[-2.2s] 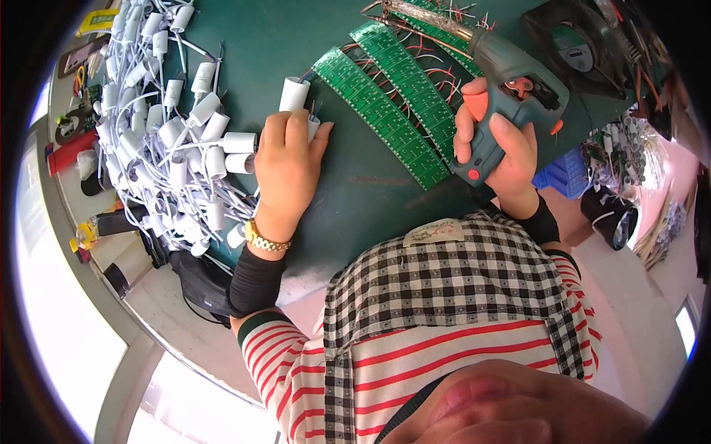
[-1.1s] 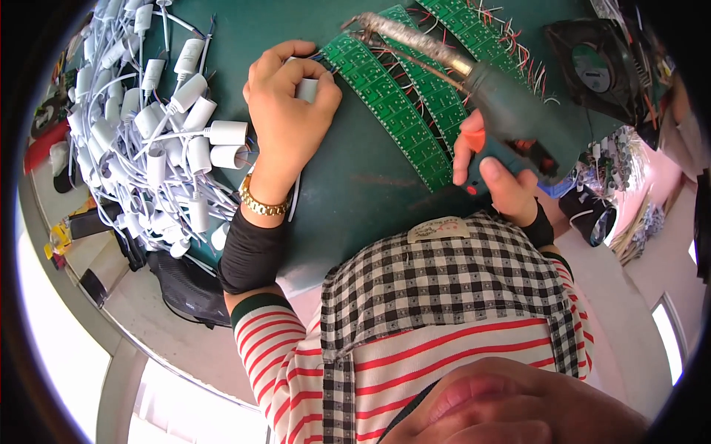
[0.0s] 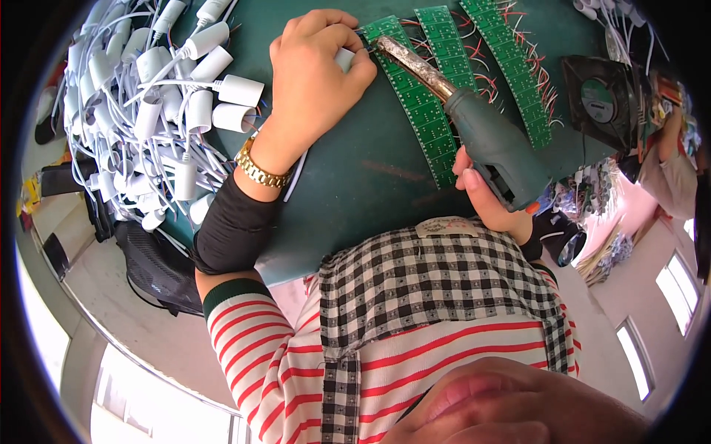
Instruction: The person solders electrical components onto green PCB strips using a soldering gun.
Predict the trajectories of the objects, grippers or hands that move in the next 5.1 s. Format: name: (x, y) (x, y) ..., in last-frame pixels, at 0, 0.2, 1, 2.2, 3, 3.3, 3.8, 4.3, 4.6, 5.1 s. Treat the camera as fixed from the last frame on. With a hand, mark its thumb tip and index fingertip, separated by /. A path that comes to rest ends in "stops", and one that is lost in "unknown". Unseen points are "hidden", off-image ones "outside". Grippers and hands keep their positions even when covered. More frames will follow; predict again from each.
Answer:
soldering gun: (491, 144) (514, 157) (490, 145) (536, 127) (559, 113) (562, 112) (554, 107) (554, 98) (547, 97) (551, 114)
white lamp socket with cord: (344, 59) (343, 62) (342, 62) (338, 65) (337, 51) (335, 44) (325, 54) stops
white lamp socket with cord: (214, 8) (214, 8) (214, 8) (214, 8) (214, 8) (214, 8) outside outside (214, 41) (214, 41)
left hand: (353, 53)/(350, 49) (352, 56)/(349, 53) (352, 56)/(348, 54) (350, 59)/(344, 59) (351, 46)/(344, 44) (346, 41)/(340, 38) outside outside unknown
right hand: (458, 177)/(458, 160) (467, 184)/(466, 169) (457, 181)/(460, 171) (506, 157)/(493, 114) (538, 125)/(527, 97) (541, 121)/(530, 95) (533, 112)/(521, 87) (534, 107)/(520, 83) (527, 105)/(512, 81) (534, 114)/(516, 91)

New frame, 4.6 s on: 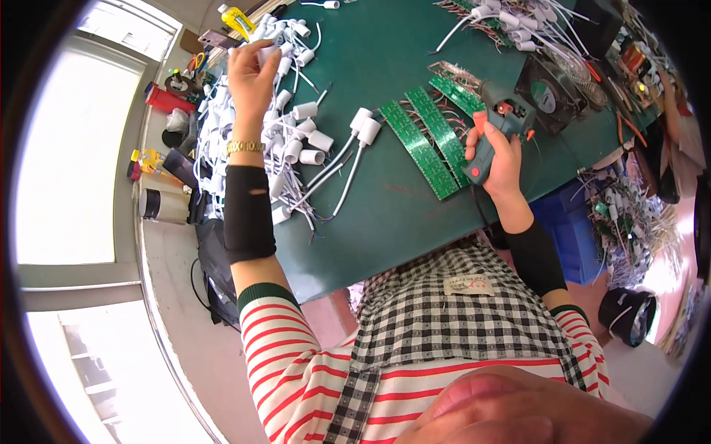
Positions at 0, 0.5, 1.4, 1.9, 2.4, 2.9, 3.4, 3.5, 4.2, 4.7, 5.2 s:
soldering gun: (502, 113) (505, 121) (494, 128) (491, 135) (472, 164) (471, 167) (483, 153) (479, 156) (475, 169) (487, 151) (474, 158)
white lamp socket with cord: (268, 53) (380, 136) (376, 147) (377, 143) stops
left hand: (278, 55)/(271, 46) (390, 135)/(389, 131) (386, 145)/(386, 141) (387, 136)/(386, 137) stops
right hand: (488, 124)/(477, 116) (489, 124)/(477, 118) (481, 147)/(468, 134) (473, 162)/(463, 144) (459, 196)/(459, 180) (460, 193)/(457, 183) (464, 187)/(456, 164) (461, 189)/(453, 165) (458, 198)/(456, 194) (464, 184)/(457, 163) (459, 190)/(453, 171)

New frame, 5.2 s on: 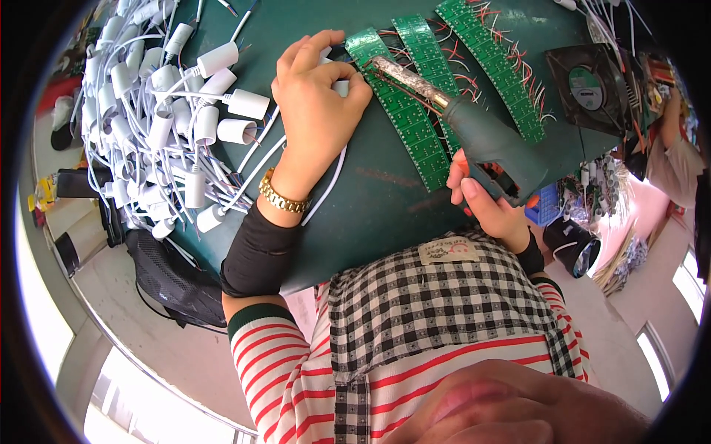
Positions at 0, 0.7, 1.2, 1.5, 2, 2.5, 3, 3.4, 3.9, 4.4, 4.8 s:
soldering gun: (491, 144) (532, 146) (543, 146) (524, 133) (537, 132) (510, 133) (521, 144) (523, 146) (528, 149) (525, 152) (529, 155)
white lamp socket with cord: (341, 87) (343, 86) (341, 83) (340, 81) (338, 74) (348, 88) (358, 50) (374, 50) stops
white lamp socket with cord: (219, 59) (219, 59) (219, 59) (219, 59) (219, 59) (219, 59) (231, 52) (241, 46) (449, 157) (404, 106) (397, 119)
green PCB strip: (405, 107) (405, 107) (405, 107) (406, 106) (411, 108) (406, 96) (421, 107) (438, 108) (438, 108) (445, 106) (447, 107)
green PCB strip: (435, 72) (435, 72) (435, 72) (450, 89) (461, 79) (458, 77) (481, 89) stops
right hand: (464, 182)/(459, 154) (504, 179)/(491, 139) (526, 175)/(501, 136) (512, 158)/(485, 125) (517, 148)/(499, 117) (489, 149)/(474, 123) (493, 156)/(478, 128) (497, 160)/(489, 133) (506, 165)/(490, 133) (504, 170)/(490, 135) (503, 177)/(490, 138)

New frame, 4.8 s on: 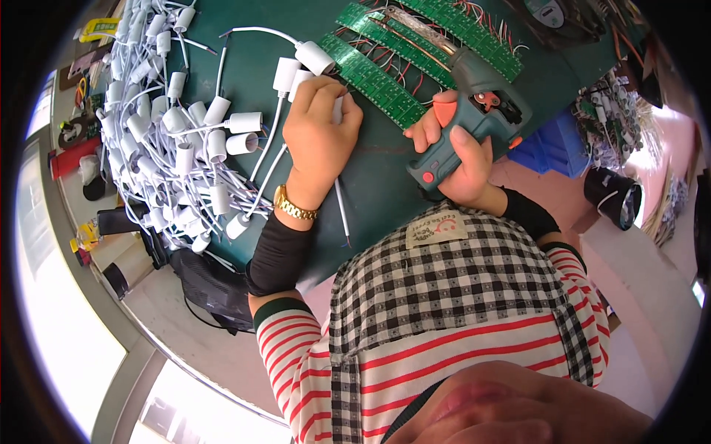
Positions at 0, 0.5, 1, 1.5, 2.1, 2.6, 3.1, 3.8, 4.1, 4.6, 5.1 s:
soldering gun: (484, 98) (486, 100) (458, 123) (458, 124) (488, 109) (493, 92) (499, 102) (457, 127) (455, 132) (508, 121) (466, 89)
white lamp socket with cord: (337, 109) (324, 98) (323, 100) (322, 98) (320, 98) (320, 98) (318, 105) (315, 103) (319, 104) (320, 100) (319, 92)
green PCB strip: (373, 81) (366, 100) (366, 100) (366, 100) (366, 100) (366, 100) (366, 100) (366, 100) (366, 100) (366, 100) (351, 93)
left hand: (348, 96)/(344, 88) (332, 88)/(330, 84) (333, 88)/(331, 83) (329, 85)/(326, 82) (326, 85)/(324, 81) (325, 86)/(320, 81) (323, 89)/(319, 83) (324, 90)/(321, 84) (325, 91)/(324, 84) (325, 87)/(324, 81) (324, 80)/(321, 77)
right hand: (458, 130)/(435, 94) (467, 152)/(445, 109) (441, 164)/(436, 143) (439, 168)/(438, 155) (460, 154)/(444, 112) (473, 140)/(452, 99) (478, 143)/(457, 103) (437, 171)/(433, 155) (436, 172)/(433, 162) (480, 164)/(456, 121) (452, 106)/(420, 88)

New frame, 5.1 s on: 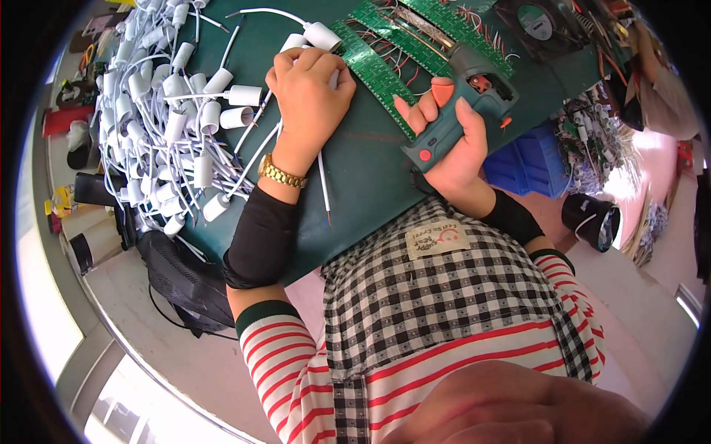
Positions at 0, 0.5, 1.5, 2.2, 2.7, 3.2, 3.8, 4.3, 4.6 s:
soldering gun: (478, 87) (465, 83) (498, 102) (497, 105) (510, 124) (489, 148) (475, 146) (477, 142) (497, 149)
white lamp socket with cord: (244, 95) (244, 95) (250, 92) (363, 95) (354, 97) stops
green PCB strip: (374, 75) (377, 70) (400, 80) (401, 89) stops
left hand: (342, 69)/(340, 65) (332, 102)/(328, 60) (247, 93)/(261, 75) (371, 91)/(372, 82) (364, 91)/(362, 82) (362, 91)/(356, 86) unknown
right hand: (464, 100)/(436, 83) (441, 101)/(428, 82) (475, 121)/(460, 92) (482, 126)/(460, 96) (483, 152)/(467, 112) (461, 181)/(453, 153) (456, 180)/(450, 160) (459, 179)/(453, 166) (470, 179)/(459, 145)

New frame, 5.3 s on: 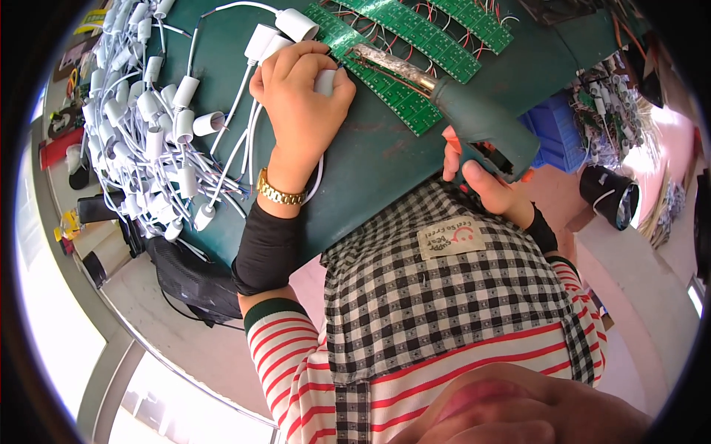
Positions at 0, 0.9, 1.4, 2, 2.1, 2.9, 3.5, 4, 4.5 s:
soldering gun: (483, 124) (496, 127) (504, 127) (513, 125) (514, 124) (507, 129) (509, 139) stops
white lamp socket with cord: hidden hidden hidden hidden hidden (114, 111) (127, 98) (112, 109) (367, 125)
left hand: (338, 73)/(331, 68) (335, 72)/(331, 68) (334, 71)/(330, 66) (294, 115)/(312, 82) (255, 117)/(269, 99) (126, 119)/(116, 126) (146, 85)/(135, 100) (116, 91)/(108, 73) (338, 95)/(325, 77)
right hand: (461, 166)/(447, 134) (466, 162)/(451, 137) (478, 164)/(458, 122) (488, 158)/(469, 114) (487, 156)/(468, 113) (478, 159)/(462, 118) (477, 161)/(466, 120) (470, 163)/(460, 125) (470, 172)/(457, 132)

